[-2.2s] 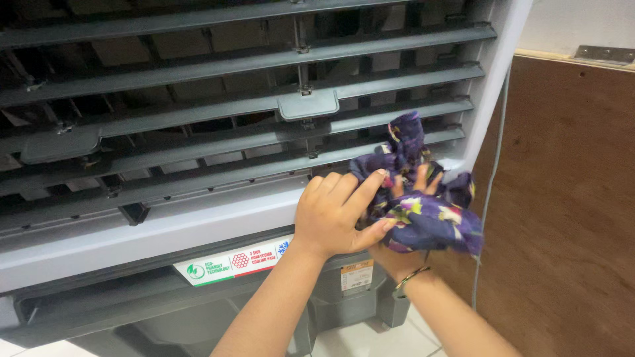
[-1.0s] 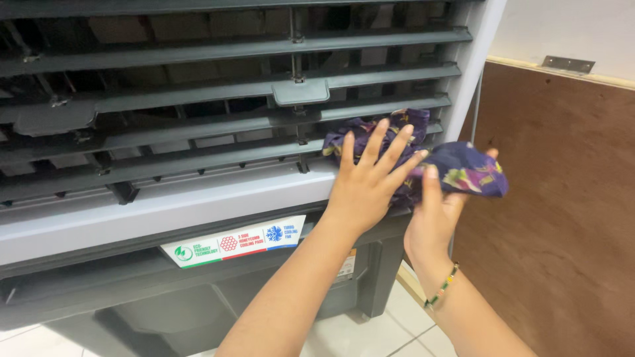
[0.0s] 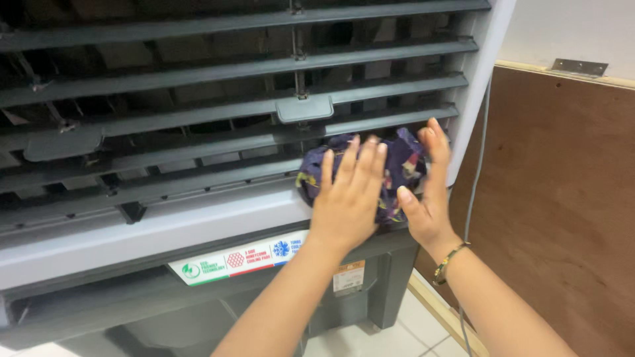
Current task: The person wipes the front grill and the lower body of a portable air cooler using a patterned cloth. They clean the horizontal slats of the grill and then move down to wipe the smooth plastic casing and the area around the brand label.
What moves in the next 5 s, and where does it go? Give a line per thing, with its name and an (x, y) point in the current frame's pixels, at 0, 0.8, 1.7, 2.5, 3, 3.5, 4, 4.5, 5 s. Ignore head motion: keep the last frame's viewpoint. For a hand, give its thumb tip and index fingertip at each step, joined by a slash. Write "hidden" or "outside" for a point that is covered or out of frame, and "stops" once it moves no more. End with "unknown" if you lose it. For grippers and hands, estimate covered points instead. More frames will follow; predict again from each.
purple floral cloth: (367, 174) (351, 197) (319, 215) (134, 253) (55, 272) (178, 246) (291, 214) (360, 192) (402, 203)
left hand: (372, 200)/(380, 147) (343, 222)/(365, 194) (317, 223)/(330, 200) (177, 263)/(143, 230) (118, 277)/(78, 259) (229, 262)/(198, 233) (335, 259)/(328, 229) (373, 232)/(376, 203) (409, 221)/(431, 211)
right hand: (399, 189)/(430, 134) (402, 198)/(403, 143) (396, 196)/(395, 154) (310, 225)/(311, 188) (298, 232)/(295, 196) (292, 240)/(299, 192) (323, 233)/(326, 198) (379, 248)/(397, 218) (403, 281)/(416, 237)

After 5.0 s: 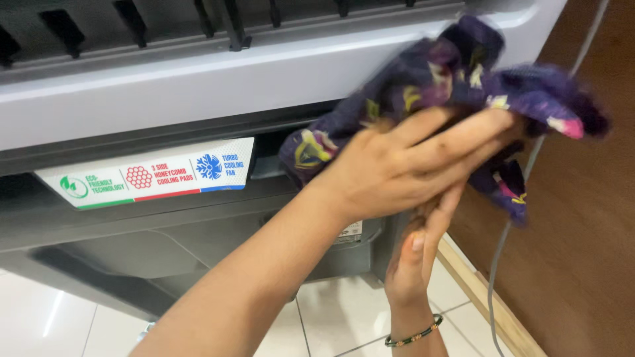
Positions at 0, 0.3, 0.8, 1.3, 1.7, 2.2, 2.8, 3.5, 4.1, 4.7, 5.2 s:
purple floral cloth: (442, 104) (436, 103) (335, 127) (388, 117) (334, 133) (455, 111) (260, 111) (15, 171) (60, 198) (36, 207) outside
left hand: (449, 140)/(499, 119) (474, 161)/(488, 134) (343, 198)/(366, 154) (440, 176)/(446, 115) (369, 202)/(392, 155) (485, 162)/(520, 133) (274, 176)/(296, 130) (98, 197)/(17, 150) (75, 229)/(35, 204) outside (82, 180)/(38, 145)
right hand: (420, 241)/(457, 174) (446, 246)/(478, 182) (405, 213)/(436, 168) (438, 200)/(462, 158) (475, 203)/(506, 166) (517, 224)/(517, 177) (311, 259)/(362, 171) (242, 245)/(276, 181) (202, 216)/(179, 161) (207, 201)/(185, 164) (207, 199)/(188, 161)

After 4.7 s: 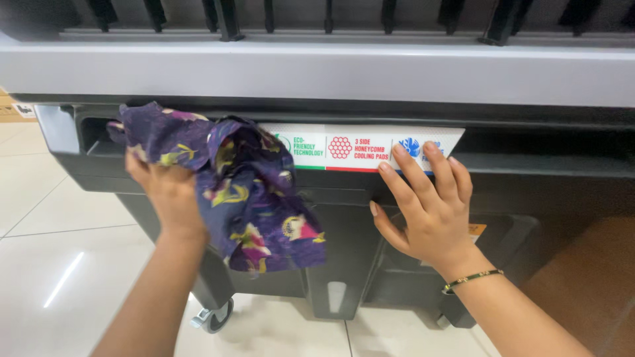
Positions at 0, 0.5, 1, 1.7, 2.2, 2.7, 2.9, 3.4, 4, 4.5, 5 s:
purple floral cloth: (233, 178) (211, 175) (263, 138) (88, 134) (184, 173) (305, 187) (407, 183) (547, 193) (614, 236) (526, 233) (413, 228)
left hand: (213, 157)/(202, 135) (289, 163)/(275, 129) (285, 165)/(284, 133) (126, 146)/(52, 115) (260, 152)/(233, 126) (372, 189)/(353, 160) (452, 193)/(436, 161) (573, 220)/(573, 172) (567, 267)/(573, 257) (491, 263)/(507, 244) (405, 287)/(405, 242)
right hand: (377, 201)/(384, 165) (379, 199)/(388, 163) (388, 197)/(390, 165) (381, 200)/(388, 165) (363, 255)/(400, 191) (430, 255)/(474, 198) (460, 258)/(532, 205) (604, 263)/outside outside (526, 238)/(519, 222) (402, 250)/(411, 214)

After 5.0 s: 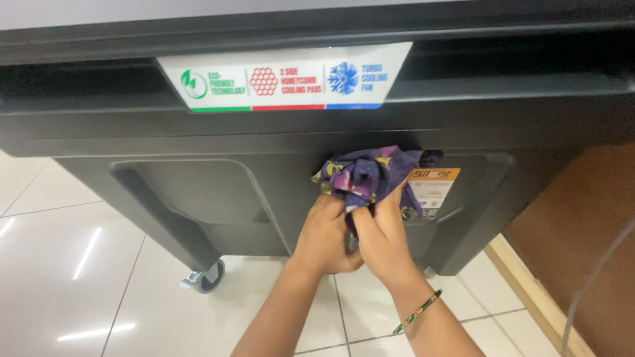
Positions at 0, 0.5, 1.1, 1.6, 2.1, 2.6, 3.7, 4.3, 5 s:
purple floral cloth: (372, 178) (360, 177) (417, 182) (492, 180) (524, 185) (512, 199) (493, 173) (469, 211) (523, 190)
left hand: (368, 242)/(365, 195) (363, 240)/(341, 210) (401, 241)/(415, 205) (390, 197)/(389, 167) (382, 198)/(389, 173) (382, 205)/(389, 180) (509, 216)/(567, 222) (481, 242)/(496, 231) (537, 209)/(563, 185)
right hand: (359, 203)/(368, 163) (352, 200)/(351, 172) (421, 203)/(434, 168) (457, 179)/(556, 178) (504, 178)/(590, 181) (493, 200)/(513, 192) (534, 182)/(554, 155) (536, 209)/(517, 196) (628, 224)/(615, 190)

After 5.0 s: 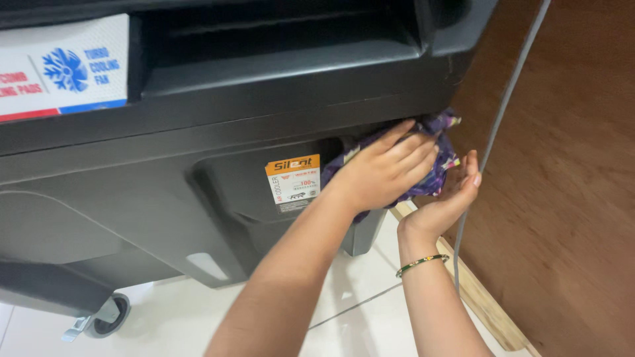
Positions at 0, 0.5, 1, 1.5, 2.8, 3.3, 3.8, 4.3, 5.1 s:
purple floral cloth: (397, 162) (363, 199) (324, 192) (305, 174) (370, 160) (229, 177) (261, 207) (329, 178) (314, 163)
left hand: (411, 178)/(427, 151) (364, 215)/(389, 209) (326, 209)/(351, 184) (316, 203)/(336, 157) (383, 180)/(397, 147) (250, 192)/(231, 156) (293, 219)/(268, 199) (345, 210)/(344, 174) (305, 174)/(284, 149)
right hand: (480, 179)/(473, 149) (418, 160)/(434, 140) (371, 155)/(424, 132) (359, 161)/(417, 132) (395, 177)/(398, 143) (234, 212)/(268, 148) (247, 236)/(232, 209) (302, 198)/(303, 167) (311, 221)/(327, 186)

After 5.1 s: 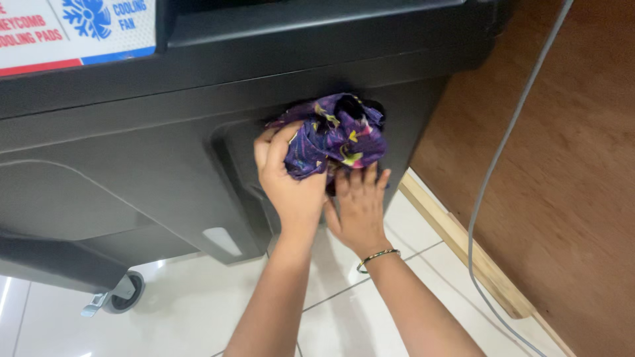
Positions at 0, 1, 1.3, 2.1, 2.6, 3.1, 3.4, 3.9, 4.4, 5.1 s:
purple floral cloth: (332, 137) (393, 171) (408, 137) (401, 127) (290, 146) (298, 188) (307, 189) (359, 165) (393, 156) (312, 144)
left hand: (322, 149)/(302, 123) (384, 198)/(391, 191) (392, 184)/(401, 143) (370, 192)/(371, 151) (301, 178)/(264, 157) (315, 220)/(289, 197) (342, 212)/(306, 185) (373, 217)/(351, 176) (365, 191)/(368, 156) (314, 176)/(296, 160)
right hand: (324, 200)/(341, 164) (395, 179)/(376, 164) (425, 150)/(408, 134) (400, 138)/(443, 119) (282, 173)/(289, 139) (287, 216)/(282, 192) (300, 213)/(289, 193) (363, 183)/(364, 158) (377, 169)/(409, 149) (307, 172)/(310, 144)

